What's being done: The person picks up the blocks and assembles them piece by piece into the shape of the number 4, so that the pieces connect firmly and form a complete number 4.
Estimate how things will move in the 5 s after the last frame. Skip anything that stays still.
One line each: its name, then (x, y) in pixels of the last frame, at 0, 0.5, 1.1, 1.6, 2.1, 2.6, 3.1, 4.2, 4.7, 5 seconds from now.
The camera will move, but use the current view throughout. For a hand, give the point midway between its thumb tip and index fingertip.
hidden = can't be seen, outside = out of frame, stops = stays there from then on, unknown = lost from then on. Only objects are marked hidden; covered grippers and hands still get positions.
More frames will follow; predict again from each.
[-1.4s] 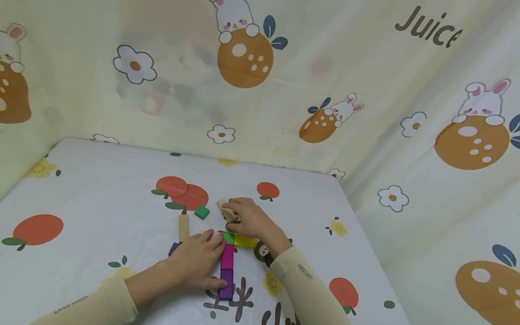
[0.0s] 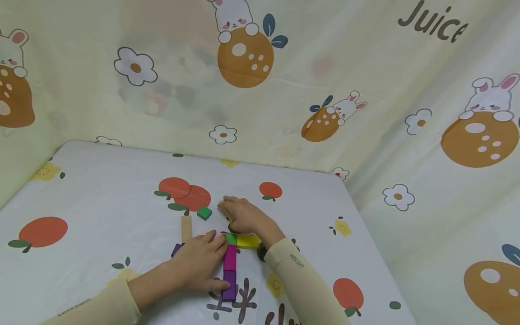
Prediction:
pale wooden rectangular block: (225, 212) (226, 211) (227, 216) (230, 221) stops
left hand: (239, 262) (238, 262) (238, 261) (239, 261) (238, 261) (238, 261) (239, 261) (233, 254) (217, 246) (213, 245)
right hand: (233, 213) (234, 213) (232, 216) (234, 219) (234, 220) (234, 221) (235, 225) (235, 220) (234, 227) (235, 234)

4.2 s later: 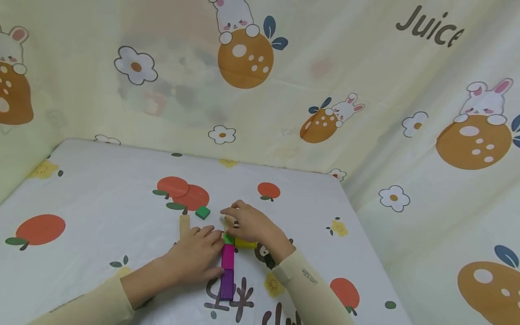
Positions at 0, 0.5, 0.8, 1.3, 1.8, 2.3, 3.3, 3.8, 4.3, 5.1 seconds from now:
tan wooden rectangular block: (184, 226) (184, 226) (184, 226) (184, 226) (184, 226) (184, 226) (184, 226) (184, 216) (186, 209) (186, 208)
dark purple rectangular block: hidden hidden hidden hidden hidden hidden (188, 256) (188, 245) (191, 239) (194, 236)
left hand: (232, 253) (216, 245) (212, 244) (211, 241) (204, 244) (198, 248) (203, 253) (200, 244) (202, 238) (206, 232)
right hand: (234, 220) (233, 227) (233, 233) (232, 243) (232, 253) (230, 258) unknown

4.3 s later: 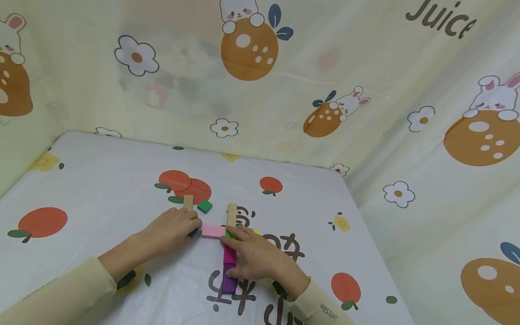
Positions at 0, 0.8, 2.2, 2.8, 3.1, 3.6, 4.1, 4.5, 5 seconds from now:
left hand: (204, 232) (208, 227) (210, 227) (211, 228) (211, 234) (216, 248) (214, 253) stops

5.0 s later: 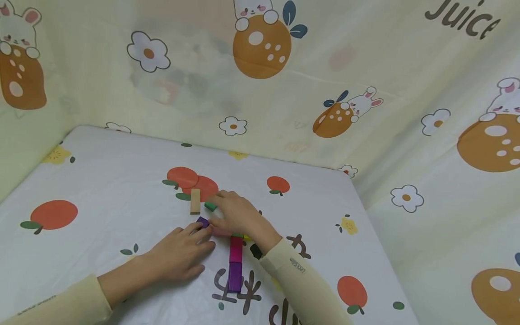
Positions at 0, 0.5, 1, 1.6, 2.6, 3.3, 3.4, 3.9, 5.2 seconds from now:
tan wooden rectangular block: (195, 201) (195, 201) (195, 202) (197, 202) (217, 211) (216, 211) (216, 211) (211, 209) (209, 211)
right hand: (218, 209) (207, 200) (205, 202) (206, 200) (224, 206) (224, 206) (223, 205) (219, 204) (217, 207)

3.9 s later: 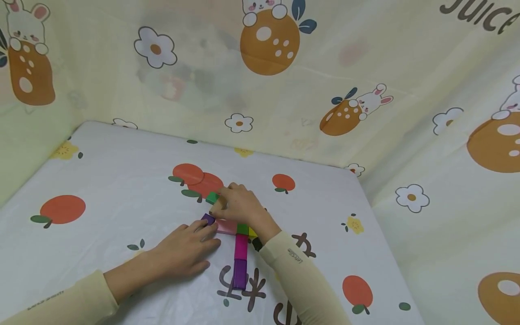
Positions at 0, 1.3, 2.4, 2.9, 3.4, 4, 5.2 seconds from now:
dark green square block: (212, 198) (210, 197) (210, 197) (210, 197) (210, 197) (209, 196) (225, 186)
left hand: (223, 250) (223, 250) (225, 240) stops
right hand: (225, 201) (223, 205) (227, 202) (228, 201) (223, 195) (216, 197) (230, 185)

